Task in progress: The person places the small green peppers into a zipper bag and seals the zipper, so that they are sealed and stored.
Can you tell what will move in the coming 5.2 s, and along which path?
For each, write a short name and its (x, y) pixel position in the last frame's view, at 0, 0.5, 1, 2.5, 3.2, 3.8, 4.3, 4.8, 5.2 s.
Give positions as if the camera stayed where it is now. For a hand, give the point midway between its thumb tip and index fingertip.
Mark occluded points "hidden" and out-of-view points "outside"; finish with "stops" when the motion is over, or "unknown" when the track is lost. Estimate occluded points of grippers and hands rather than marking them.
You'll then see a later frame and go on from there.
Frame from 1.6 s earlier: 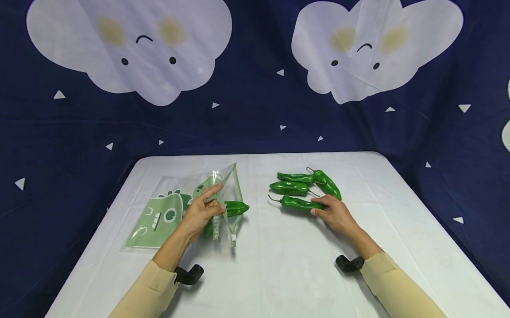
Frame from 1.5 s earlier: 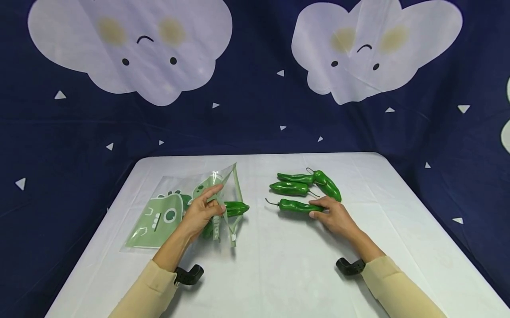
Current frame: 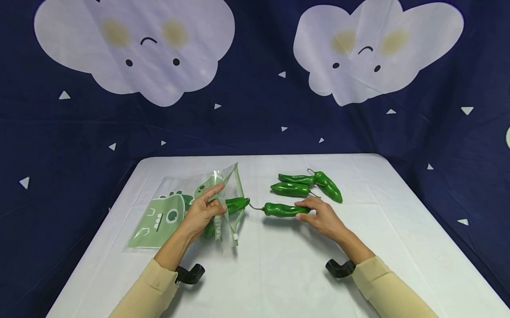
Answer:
small green pepper: (286, 210) (286, 213) (288, 216) (263, 210) (254, 211) (248, 210) (242, 209) (237, 208) (236, 210)
right hand: (296, 211) (296, 213) (299, 216) (272, 212) (264, 211) (256, 210) (250, 210) (245, 208) (247, 206)

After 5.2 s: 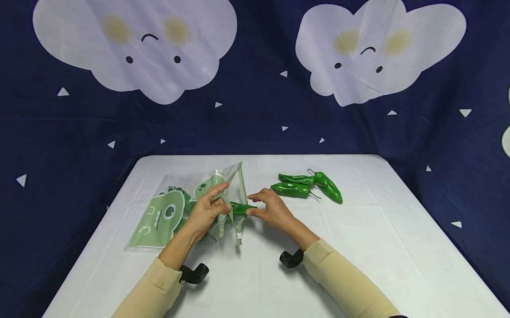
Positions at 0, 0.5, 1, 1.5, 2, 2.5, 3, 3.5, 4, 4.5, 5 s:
plump green pepper: (291, 189) (291, 189) (291, 189) (291, 189) (292, 188) (292, 189) (292, 189) (291, 197) (286, 210) (283, 214) (277, 213)
right hand: (248, 206) (264, 200) (281, 192) (294, 188) (298, 187) (301, 189) (304, 191) (305, 198) (300, 211) (298, 215) (292, 213)

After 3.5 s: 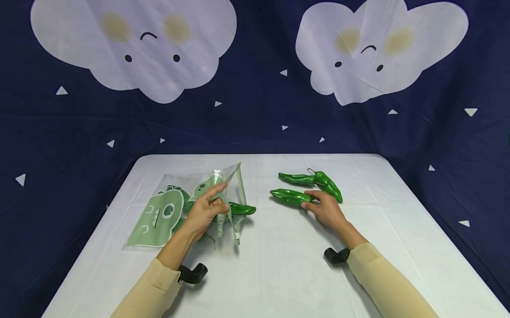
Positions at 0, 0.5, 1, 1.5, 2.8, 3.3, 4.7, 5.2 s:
plump green pepper: (291, 197) (285, 210) (282, 214) (276, 213) (254, 204) (248, 205) (237, 203) (236, 204)
right hand: (305, 198) (299, 211) (297, 214) (291, 213) (268, 204) (261, 205) (249, 202) (258, 203)

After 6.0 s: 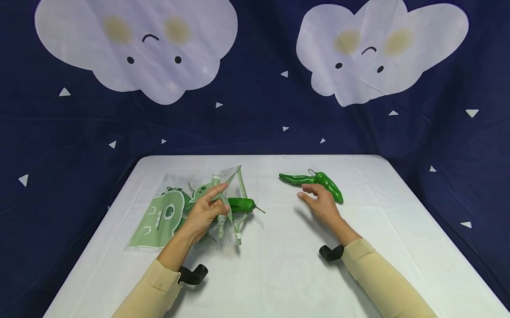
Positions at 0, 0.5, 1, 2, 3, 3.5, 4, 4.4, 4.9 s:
large green pepper: (330, 185) (329, 184) (329, 185) (336, 183) (310, 208) (300, 212) (292, 213) (285, 212) (274, 211)
right hand: (301, 190) (327, 183) (334, 185) (342, 186) (317, 210) (307, 213) (299, 214) (292, 213) (280, 211)

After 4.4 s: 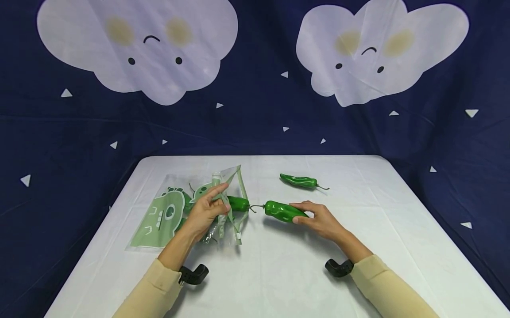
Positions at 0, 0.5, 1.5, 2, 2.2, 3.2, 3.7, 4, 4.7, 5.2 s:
large green pepper: (285, 212) (274, 211) (252, 206) (243, 206) stops
right hand: (292, 213) (280, 212) (256, 206) (248, 205) (246, 205) (285, 182) (303, 178) (308, 178) (311, 181) (311, 186)

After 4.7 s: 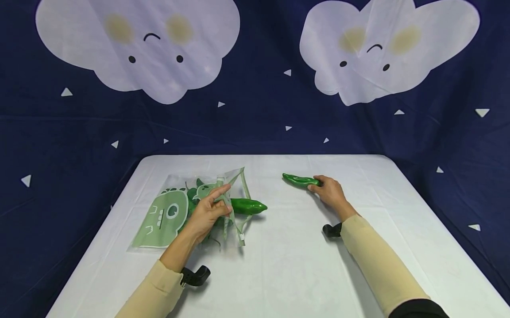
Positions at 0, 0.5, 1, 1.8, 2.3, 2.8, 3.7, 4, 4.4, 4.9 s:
large green pepper: (245, 207) (245, 207) (245, 207) (245, 207) (244, 202) (244, 198) (242, 195) (242, 205) stops
slender green pepper: (301, 181) (302, 187) (299, 197) (292, 212) (284, 210) (277, 204) (278, 200) (279, 197) (284, 207) (289, 212)
right hand: (314, 181) (314, 186) (313, 196) (306, 211) (297, 209) (290, 203) (290, 198) (292, 197) (297, 205) (304, 211)

